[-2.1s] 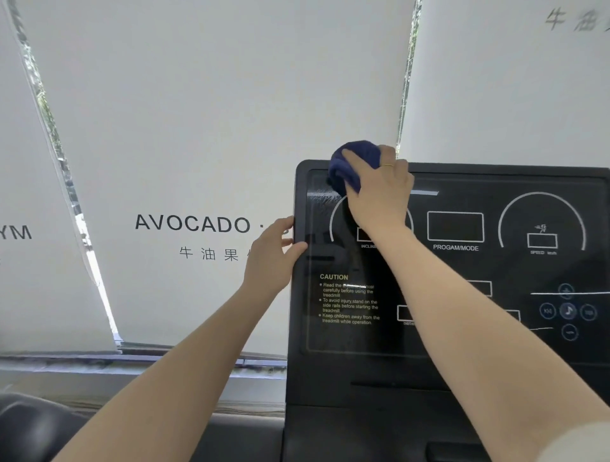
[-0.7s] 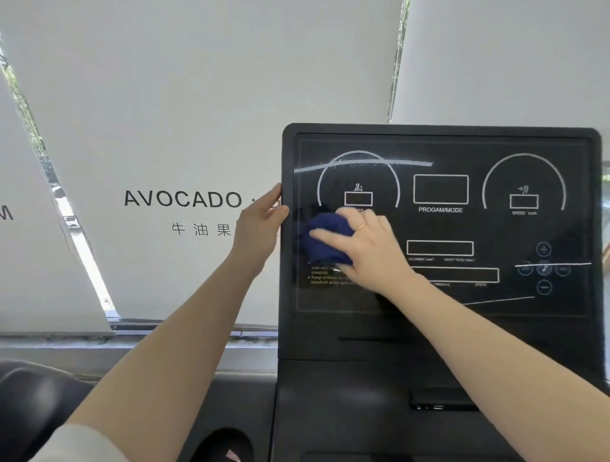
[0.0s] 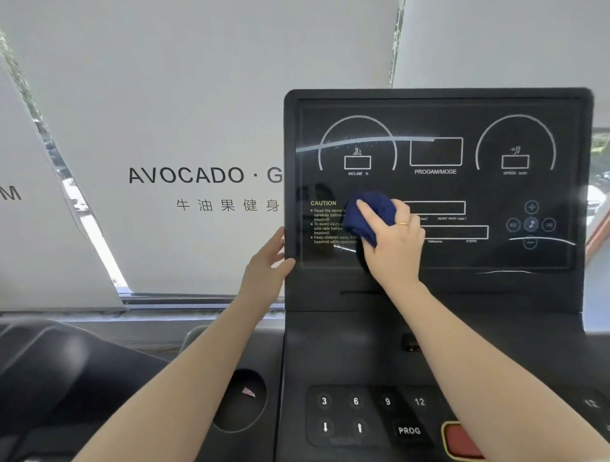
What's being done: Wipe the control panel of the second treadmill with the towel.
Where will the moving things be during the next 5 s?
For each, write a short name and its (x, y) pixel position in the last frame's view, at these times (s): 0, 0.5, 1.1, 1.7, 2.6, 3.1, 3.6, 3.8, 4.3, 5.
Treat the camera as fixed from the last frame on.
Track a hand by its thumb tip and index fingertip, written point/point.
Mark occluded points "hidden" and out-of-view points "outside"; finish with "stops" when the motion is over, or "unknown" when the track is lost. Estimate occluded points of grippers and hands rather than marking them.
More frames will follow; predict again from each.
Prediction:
dark blue towel: (368, 217) (375, 259) (426, 268) (454, 259) (569, 282) (533, 321) (504, 316) (461, 327) (436, 327) (317, 327)
left hand: (292, 261)/(287, 225) (288, 262)/(286, 231) (322, 268)/(276, 250) (402, 281)/(321, 274) (419, 284)/(345, 280) (409, 290)/(363, 284) (369, 320)/(368, 294) (360, 318)/(369, 291) (359, 317)/(370, 289) (288, 312)/(285, 294)
right hand: (361, 238)/(360, 204) (372, 281)/(369, 243) (421, 286)/(421, 252) (453, 280)/(448, 242) (563, 307)/(560, 271) (552, 342)/(525, 315) (516, 341)/(498, 312) (475, 348)/(455, 323) (447, 340)/(425, 325) (334, 343)/(310, 320)

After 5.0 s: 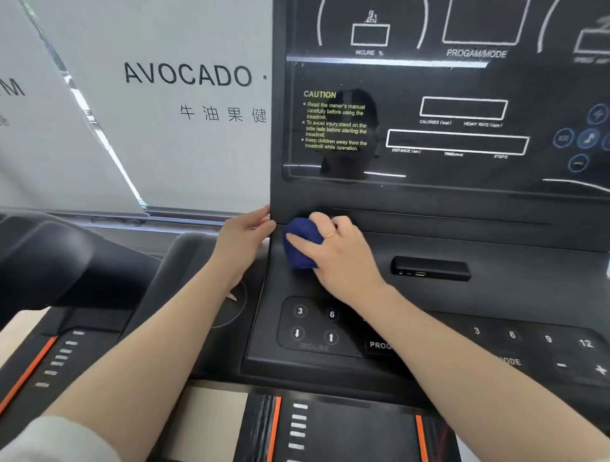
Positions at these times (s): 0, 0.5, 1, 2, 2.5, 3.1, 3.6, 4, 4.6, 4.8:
dark blue towel: (303, 242) (329, 217) (443, 229) (330, 211) (276, 284) (336, 240) (352, 243) (371, 274) (458, 297) (439, 309)
left hand: (273, 224)/(273, 206) (273, 222)/(281, 201) (272, 222)/(278, 200) (271, 221)/(282, 203) (263, 238)/(275, 215) (266, 242)/(282, 213) (275, 249)/(281, 210) (273, 252)/(277, 211) (365, 281)/(351, 246) (416, 302)/(403, 254)
right hand: (320, 259)/(296, 235) (344, 243)/(326, 208) (437, 251)/(441, 217) (322, 223)/(330, 205) (292, 295)/(274, 276) (345, 262)/(326, 237) (362, 259)/(347, 234) (372, 296)/(362, 272) (450, 317)/(451, 291) (439, 330)/(428, 301)

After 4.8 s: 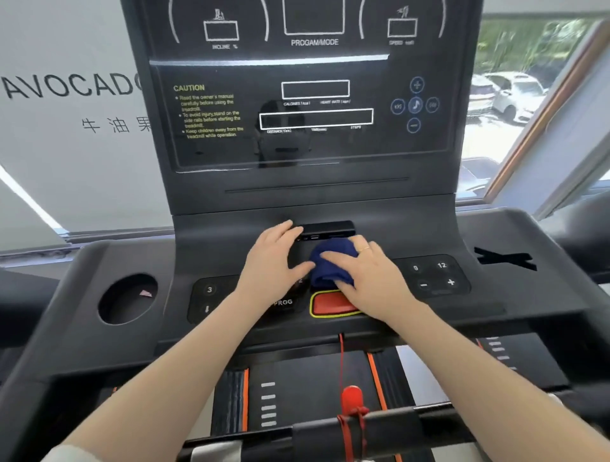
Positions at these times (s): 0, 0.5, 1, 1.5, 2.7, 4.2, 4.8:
dark blue towel: (333, 262) (384, 266) (435, 282) (424, 290) (402, 268) (234, 300) (189, 302)
left hand: (312, 260)/(298, 222) (321, 258)/(304, 230) (392, 298)/(349, 231) (392, 299)/(351, 230) (364, 326)/(314, 253) (198, 355)/(186, 262) (189, 356)/(188, 263)
right hand: (334, 279)/(325, 258) (387, 280)/(375, 260) (443, 293)/(421, 277) (431, 304)/(420, 284) (402, 280)/(394, 261) (231, 318)/(232, 295) (186, 320)/(181, 295)

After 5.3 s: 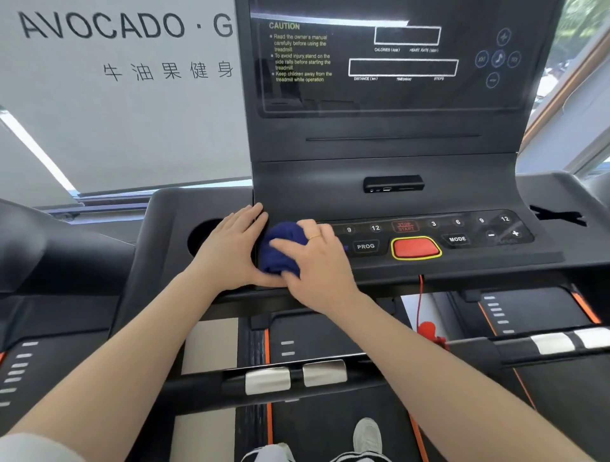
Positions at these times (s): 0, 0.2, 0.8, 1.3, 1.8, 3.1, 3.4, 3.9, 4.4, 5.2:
dark blue towel: (282, 248) (337, 236) (359, 249) (347, 267) (347, 275) (335, 256) (345, 235) (480, 228) (459, 217) (498, 219)
left hand: (292, 283)/(264, 213) (289, 285)/(266, 208) (287, 301)/(267, 207) (288, 290)/(267, 206) (288, 290)/(267, 207) (294, 287)/(268, 206) (331, 276)/(292, 198) (419, 260)/(369, 186) (437, 267)/(388, 191) (472, 266)/(419, 194)
right hand: (285, 264)/(277, 244) (338, 245)/(329, 230) (348, 256)/(362, 237) (350, 276)/(344, 253) (336, 208)/(335, 226) (320, 282)/(318, 246) (332, 239)/(316, 206) (479, 229)/(452, 204) (461, 216)/(428, 195) (499, 220)/(470, 196)

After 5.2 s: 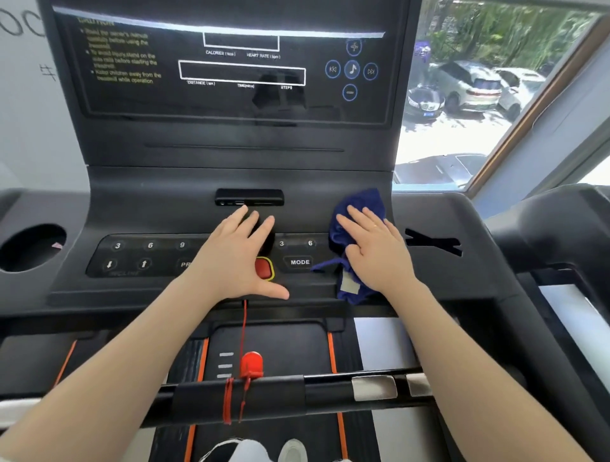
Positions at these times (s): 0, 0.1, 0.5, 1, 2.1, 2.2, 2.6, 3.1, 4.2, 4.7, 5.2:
dark blue towel: (358, 242) (365, 256) (349, 250) (354, 269) (190, 283) (229, 284) (240, 284) (338, 282) (370, 382) outside hidden
left hand: (289, 295)/(273, 210) (290, 295)/(272, 211) (294, 297)/(269, 220) (278, 303)/(253, 212) (86, 264)/(76, 230) (104, 269)/(86, 231) (172, 312)/(142, 243) (241, 309)/(210, 246) (299, 351)/(307, 308) outside unknown
right hand: (353, 243)/(338, 215) (352, 266)/(344, 238) (335, 249)/(324, 224) (329, 270)/(326, 251) (165, 307)/(149, 274) (208, 301)/(202, 266) (209, 301)/(214, 260) (316, 291)/(322, 261) (396, 342)/(380, 360) outside unknown

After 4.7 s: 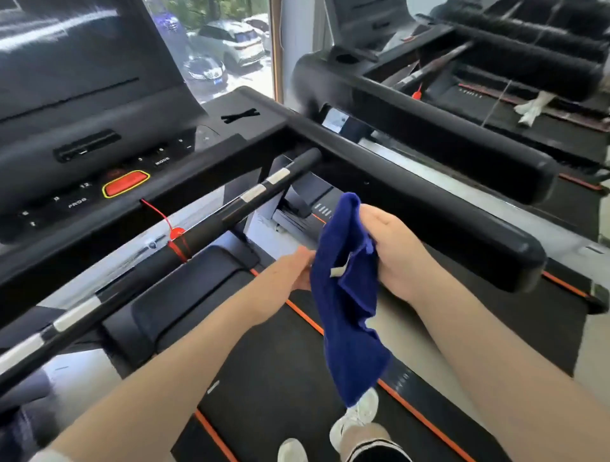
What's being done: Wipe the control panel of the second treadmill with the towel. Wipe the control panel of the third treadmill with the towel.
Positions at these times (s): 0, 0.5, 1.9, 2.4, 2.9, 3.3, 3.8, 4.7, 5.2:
dark blue towel: (347, 293) (475, 348) outside (578, 109) (496, 68) (426, 36) outside (341, 0) outside
left hand: (316, 245)/(347, 271) (466, 303)/(480, 308) outside (558, 98)/(554, 102) (493, 50)/(490, 62) (423, 22)/(424, 25) (353, 2)/outside outside outside
right hand: (345, 214)/(332, 233) (513, 292)/(500, 313) outside (587, 96)/(582, 84) (499, 77)/(487, 62) (426, 50)/(418, 31) outside (340, 10)/(333, 0) outside

